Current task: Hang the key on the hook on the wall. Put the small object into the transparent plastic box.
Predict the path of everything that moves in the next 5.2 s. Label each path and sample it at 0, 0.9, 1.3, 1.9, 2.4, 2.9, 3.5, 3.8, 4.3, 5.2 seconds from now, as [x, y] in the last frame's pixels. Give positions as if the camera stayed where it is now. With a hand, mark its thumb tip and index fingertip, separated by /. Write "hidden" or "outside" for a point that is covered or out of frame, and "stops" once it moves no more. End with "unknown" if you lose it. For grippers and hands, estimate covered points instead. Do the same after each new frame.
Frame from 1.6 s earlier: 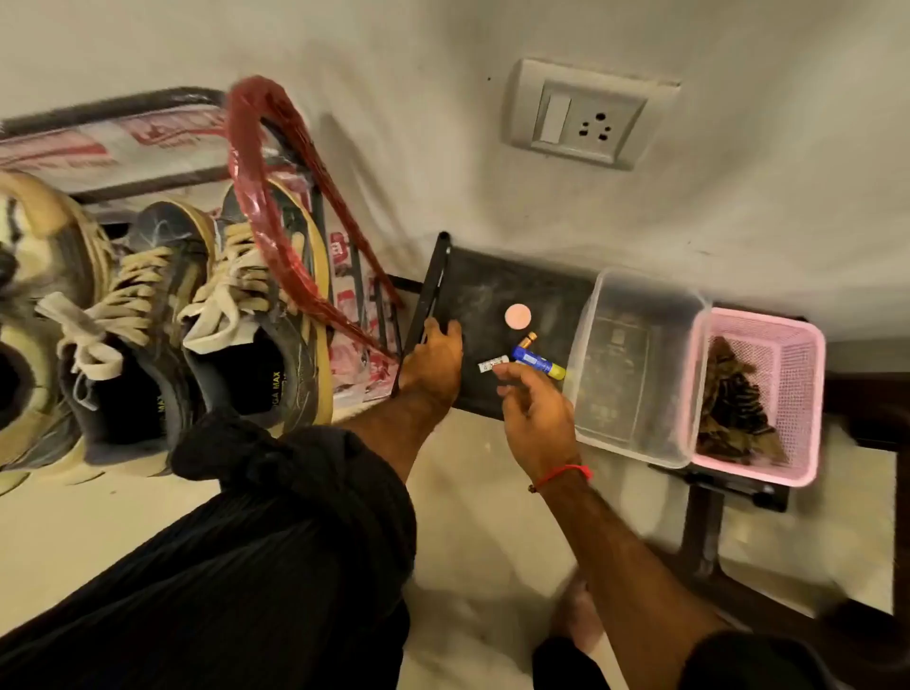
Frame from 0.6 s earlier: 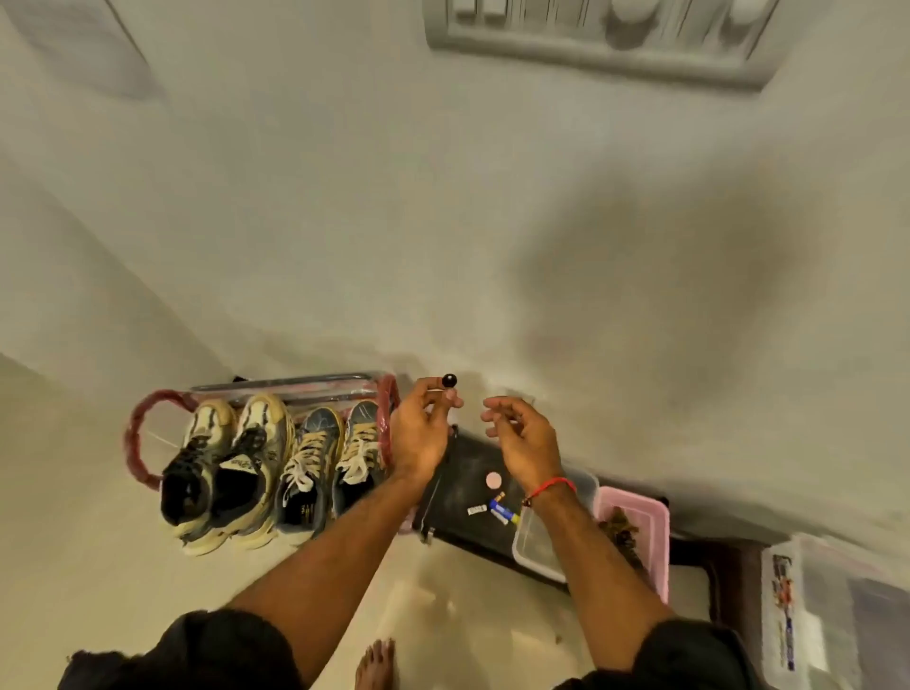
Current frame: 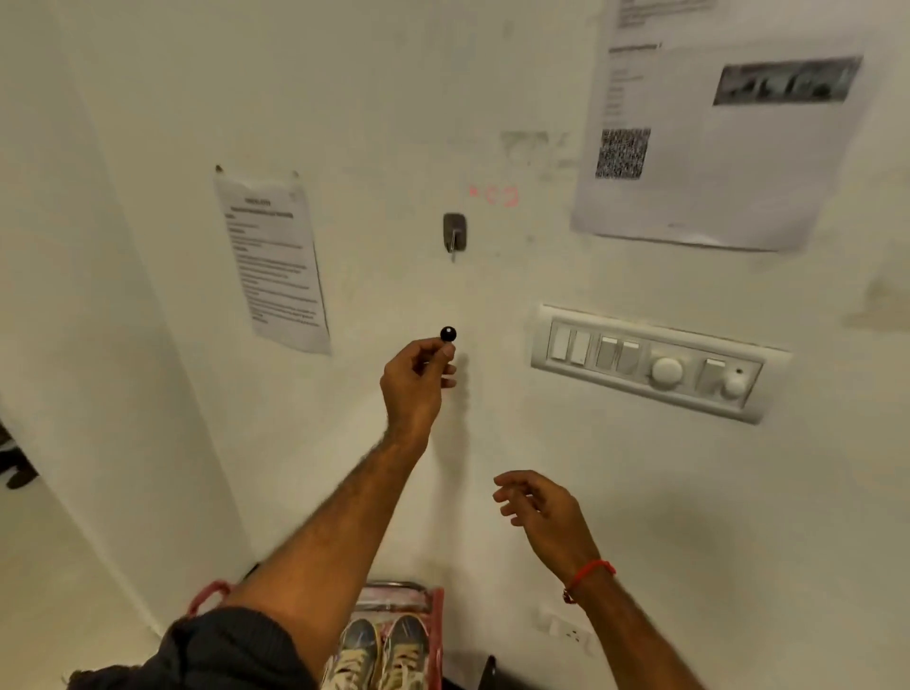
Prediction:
black-headed key: [448, 336] [454, 251] [455, 261] [455, 264] hidden hidden hidden hidden hidden hidden
left hand: [446, 352]/[445, 346] [439, 264]/[435, 255] [440, 269]/[439, 265] [480, 479]/[486, 479] outside outside outside outside outside outside
right hand: [516, 492]/[499, 487] [507, 426]/[491, 409] [505, 395]/[497, 368] [522, 489]/[509, 483] outside outside outside outside outside outside

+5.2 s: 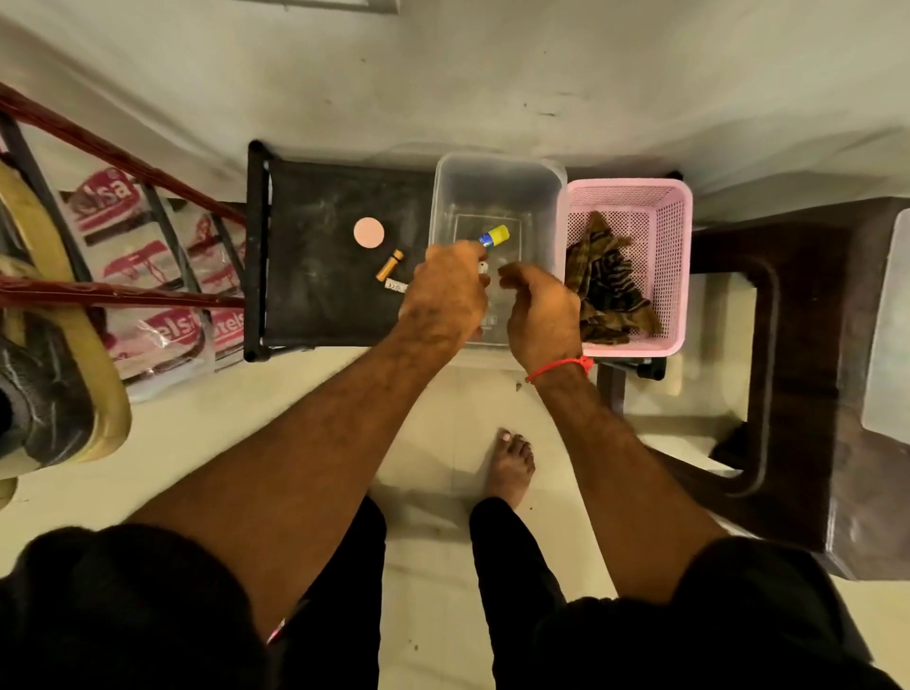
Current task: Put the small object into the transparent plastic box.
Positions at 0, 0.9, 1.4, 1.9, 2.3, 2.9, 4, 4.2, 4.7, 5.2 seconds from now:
white battery: [482, 267] [475, 253] [470, 244] stops
white battery: [397, 286] [397, 286] [397, 286] [397, 286] [397, 286] [406, 270] [442, 251] stops
orange battery: [390, 266] [390, 266] [390, 266] [390, 266] [355, 278] [305, 296] [469, 269] [502, 256] [431, 249] [431, 249]
small pink disc: [368, 232] [373, 235] [422, 232] [452, 305] stops
transparent plastic box: [498, 245] [498, 245] [498, 245] [498, 245] [498, 245] [498, 245] [498, 245] [498, 245] [498, 245] [466, 248]
left hand: [482, 281]/[479, 257] [385, 256]/[379, 215] [433, 240]/[421, 213] [445, 278]/[452, 258] [392, 255]/[385, 254] [287, 267]/[287, 261] [467, 274]/[467, 244] [501, 265]/[503, 242] [473, 258]/[470, 228] [400, 304]/[391, 264]
right hand: [530, 297]/[505, 273] [464, 273]/[441, 247] [517, 261]/[501, 226] [502, 242]/[483, 218] [388, 260]/[370, 250] [396, 289]/[404, 244] [523, 273]/[511, 250] [578, 302]/[561, 270] [565, 313]/[578, 288] [519, 321]/[529, 288]

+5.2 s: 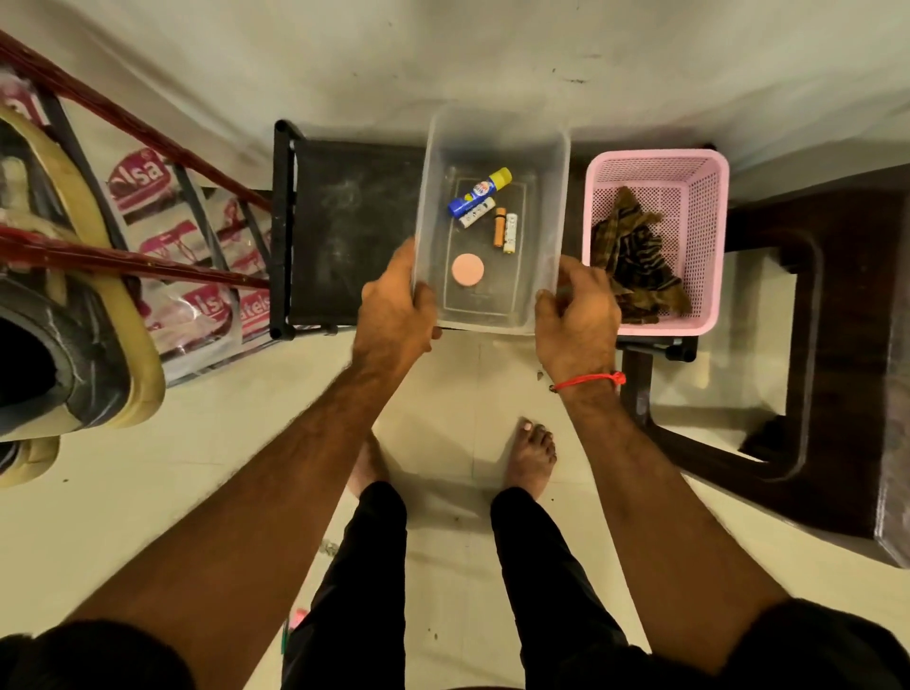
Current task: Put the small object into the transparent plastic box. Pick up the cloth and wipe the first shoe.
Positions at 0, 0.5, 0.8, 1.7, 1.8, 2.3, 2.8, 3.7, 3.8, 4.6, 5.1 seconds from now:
transparent plastic box: [492, 222] [464, 219] [469, 224] [478, 237] stops
brown and black checked cloth: [637, 260] [637, 260] [637, 260] [627, 252] [624, 250] [639, 256] [659, 259] [364, 286] [312, 263] [229, 398] [233, 429]
grey sneaker with yellow sole: [64, 285] [64, 285] [64, 285] [64, 285] [64, 285] [64, 285] [64, 285] [64, 285] [64, 285] [0, 265] [58, 266]
left hand: [425, 279]/[416, 240] [411, 291]/[398, 247] [407, 291]/[396, 247] [517, 330]/[514, 295] [530, 336]/[531, 305] [577, 337]/[574, 328] [650, 267]/[626, 260] [250, 247]/[318, 240] [208, 244]/[272, 227] [12, 420]/[5, 380] outside
right hand: [546, 296]/[557, 263] [515, 299]/[533, 261] [526, 302]/[538, 262] [632, 280]/[666, 247] [620, 282]/[669, 242] [642, 273]/[664, 246] [652, 276]/[663, 256] [383, 219]/[372, 192] [327, 210]/[318, 189] [192, 420]/[210, 345] [195, 465]/[221, 372]

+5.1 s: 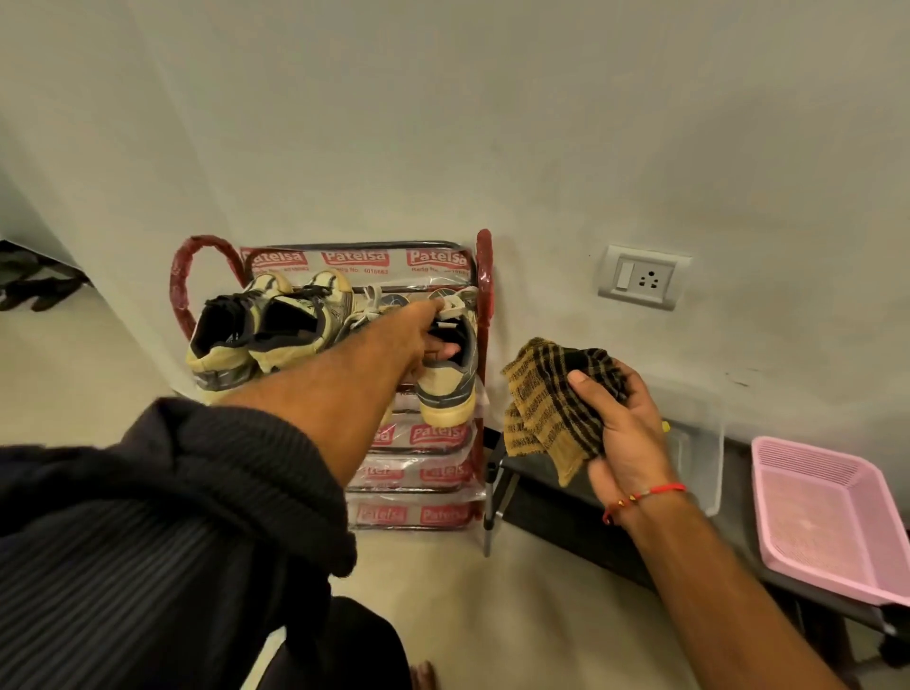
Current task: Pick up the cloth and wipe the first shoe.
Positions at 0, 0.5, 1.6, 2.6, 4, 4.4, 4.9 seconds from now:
brown and black checked cloth: [562, 403] [553, 423] [614, 455] [672, 502] [679, 478] [669, 486] [696, 497]
grey sneaker with yellow sole: [448, 356] [447, 361] [596, 432] [621, 476] [603, 470] [578, 459] [585, 472]
left hand: [449, 306]/[452, 337] [453, 325]/[456, 330] [550, 425]/[609, 423] [605, 471]/[612, 503] [601, 530]/[611, 516] [561, 534]/[597, 504] [556, 550]/[601, 516]
right hand: [572, 382]/[588, 361] [562, 400]/[580, 380] [617, 506]/[591, 447] [652, 541]/[647, 491] [704, 509]/[694, 456] [690, 517]/[672, 464] [699, 520]/[676, 468]

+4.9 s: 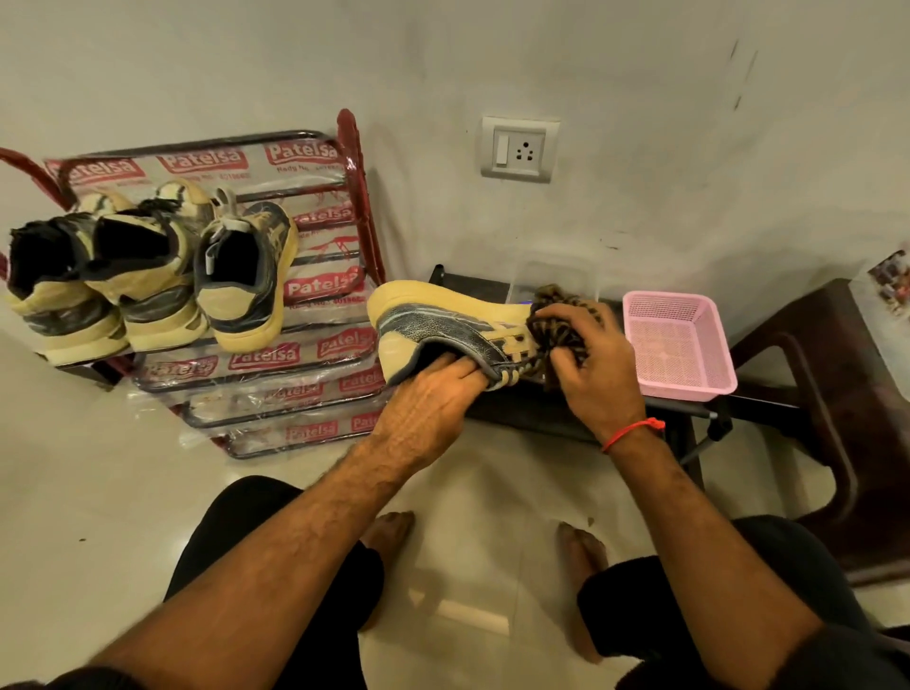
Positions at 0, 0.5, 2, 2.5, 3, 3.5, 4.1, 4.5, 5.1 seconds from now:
brown and black checked cloth: [559, 330] [531, 368] [554, 293] [536, 330] [458, 433] [527, 341] [464, 429] [511, 344] [500, 363]
grey sneaker with yellow sole: [476, 336] [475, 377] [472, 393] [467, 401] [461, 381] [480, 422] [473, 400] [478, 393] [468, 416]
left hand: [453, 401]/[487, 365] [473, 349]/[461, 329] [454, 359]/[462, 327] [458, 362]/[467, 337] [440, 353]/[450, 332] [464, 374]/[480, 350] [442, 357]/[454, 336] [445, 349]/[455, 322] [454, 377]/[469, 358]
right hand: [563, 349]/[542, 310] [529, 370]/[507, 332] [561, 295]/[552, 248] [542, 330]/[533, 287] [450, 445]/[432, 411] [544, 345]/[526, 301] [466, 446]/[442, 410] [513, 354]/[497, 314] [511, 363]/[499, 320]

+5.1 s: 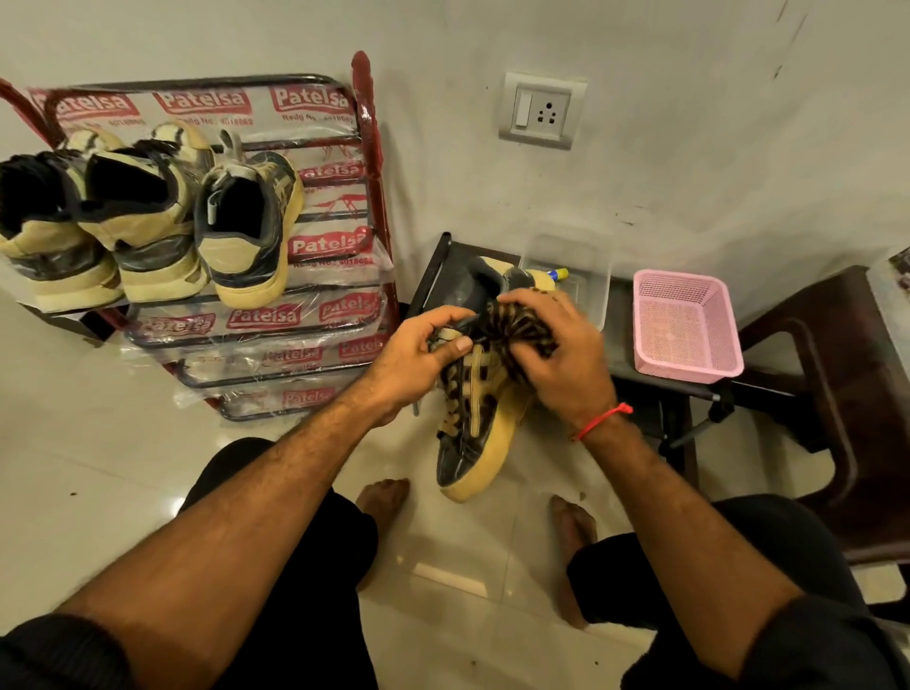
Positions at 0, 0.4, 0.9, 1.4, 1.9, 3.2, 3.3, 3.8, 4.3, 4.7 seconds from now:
brown and black checked cloth: [516, 331] [556, 322] [591, 297] [479, 360] [578, 318] [547, 321] [593, 315] [576, 331] [526, 348] [534, 341]
grey sneaker with yellow sole: [479, 384] [467, 389] [489, 381] [436, 316] [492, 369] [488, 345] [505, 348] [495, 349] [491, 393] [486, 412]
left hand: [467, 345]/[483, 325] [468, 351]/[487, 330] [480, 355]/[499, 331] [408, 302]/[409, 294] [472, 322]/[465, 349] [473, 315]/[467, 335] [478, 321]/[472, 342] [465, 308]/[458, 337] [502, 342]/[481, 354] [473, 332]/[468, 340]
right hand: [527, 333]/[517, 287] [535, 349]/[531, 306] [592, 315]/[599, 267] [481, 373]/[466, 328] [579, 335]/[585, 293] [564, 334]/[564, 288] [592, 331]/[598, 288] [575, 343]/[583, 302] [525, 360]/[519, 320] [534, 347]/[529, 304]

